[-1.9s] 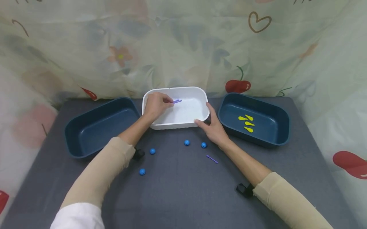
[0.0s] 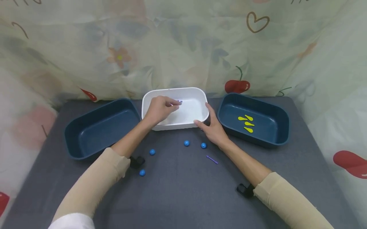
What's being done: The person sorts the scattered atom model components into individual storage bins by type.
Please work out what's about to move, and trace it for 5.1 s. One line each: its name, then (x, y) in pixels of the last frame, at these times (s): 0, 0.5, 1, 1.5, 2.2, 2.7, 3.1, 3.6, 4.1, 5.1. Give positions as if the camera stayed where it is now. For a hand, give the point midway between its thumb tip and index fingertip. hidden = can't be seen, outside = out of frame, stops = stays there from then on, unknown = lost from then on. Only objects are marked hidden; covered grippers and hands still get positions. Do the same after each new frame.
purple bond stick: (212, 160) (212, 160) (212, 160) (212, 160) (210, 164) (209, 162) (205, 152) (198, 131) (182, 113) (175, 110)
left hand: (179, 105) (191, 127) (204, 152) (206, 155) (208, 161) (206, 159) (201, 150) (193, 132) (179, 115) (172, 110)

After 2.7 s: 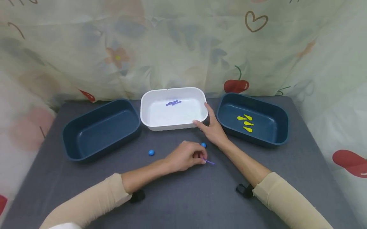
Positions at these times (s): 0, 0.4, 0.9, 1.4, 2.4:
purple bond stick: (208, 162) (204, 152) (197, 131) (181, 113) (174, 110)
left hand: (205, 159) (200, 150) (192, 132) (178, 115) (171, 110)

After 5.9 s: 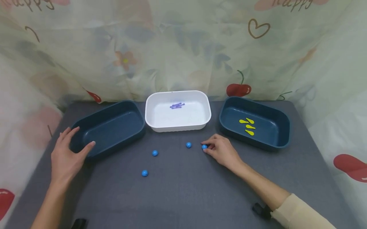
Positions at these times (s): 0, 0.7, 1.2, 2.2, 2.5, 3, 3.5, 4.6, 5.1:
blue atom ball: (204, 147) (197, 144) (189, 135) (165, 124) (155, 122) (140, 119) (124, 116) (111, 123) (112, 126)
left hand: (90, 134) (85, 139) (85, 141) (91, 140) (91, 140) unknown
right hand: (202, 146) (196, 144) (187, 136) (164, 124) (155, 123) (139, 120) (124, 117) (112, 123) (115, 126)

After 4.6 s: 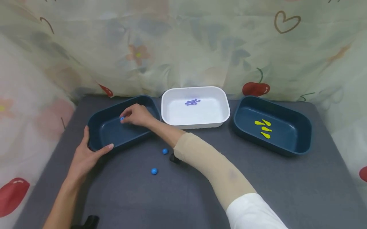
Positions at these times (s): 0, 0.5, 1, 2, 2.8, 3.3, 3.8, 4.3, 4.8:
blue atom ball: (122, 119) (123, 122) (124, 125) stops
right hand: (123, 119) (126, 122) (126, 124) (127, 115) (155, 118) (177, 127) (192, 133) (200, 143) (198, 146)

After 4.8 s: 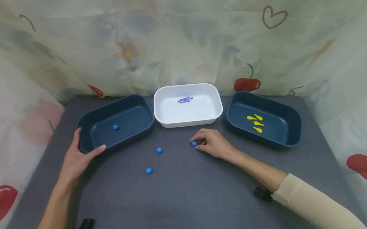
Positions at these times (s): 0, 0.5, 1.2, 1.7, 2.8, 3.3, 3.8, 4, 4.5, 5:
blue atom ball: (194, 144) (191, 145) (178, 140) (159, 129) (125, 120) (122, 115) (120, 116) (121, 117) (121, 121) (121, 123)
right hand: (193, 143) (189, 145) (176, 140) (158, 129) (125, 120) (123, 116) (122, 116) (122, 117) (123, 121) (123, 122)

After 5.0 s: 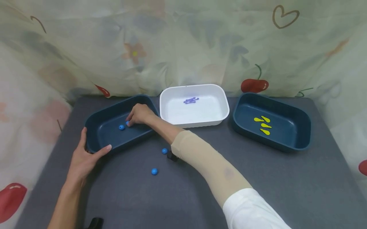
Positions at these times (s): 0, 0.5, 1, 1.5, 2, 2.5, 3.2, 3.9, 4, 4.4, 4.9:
blue atom ball: (165, 151) (165, 151) (165, 151) (165, 151) (165, 151) (165, 151) (165, 153) (161, 151) (161, 150) (155, 144) (143, 135)
right hand: (129, 122) (129, 115) (129, 109) (141, 118) (155, 132) (163, 147) (164, 153) (161, 151) (161, 150) (154, 143) (143, 137)

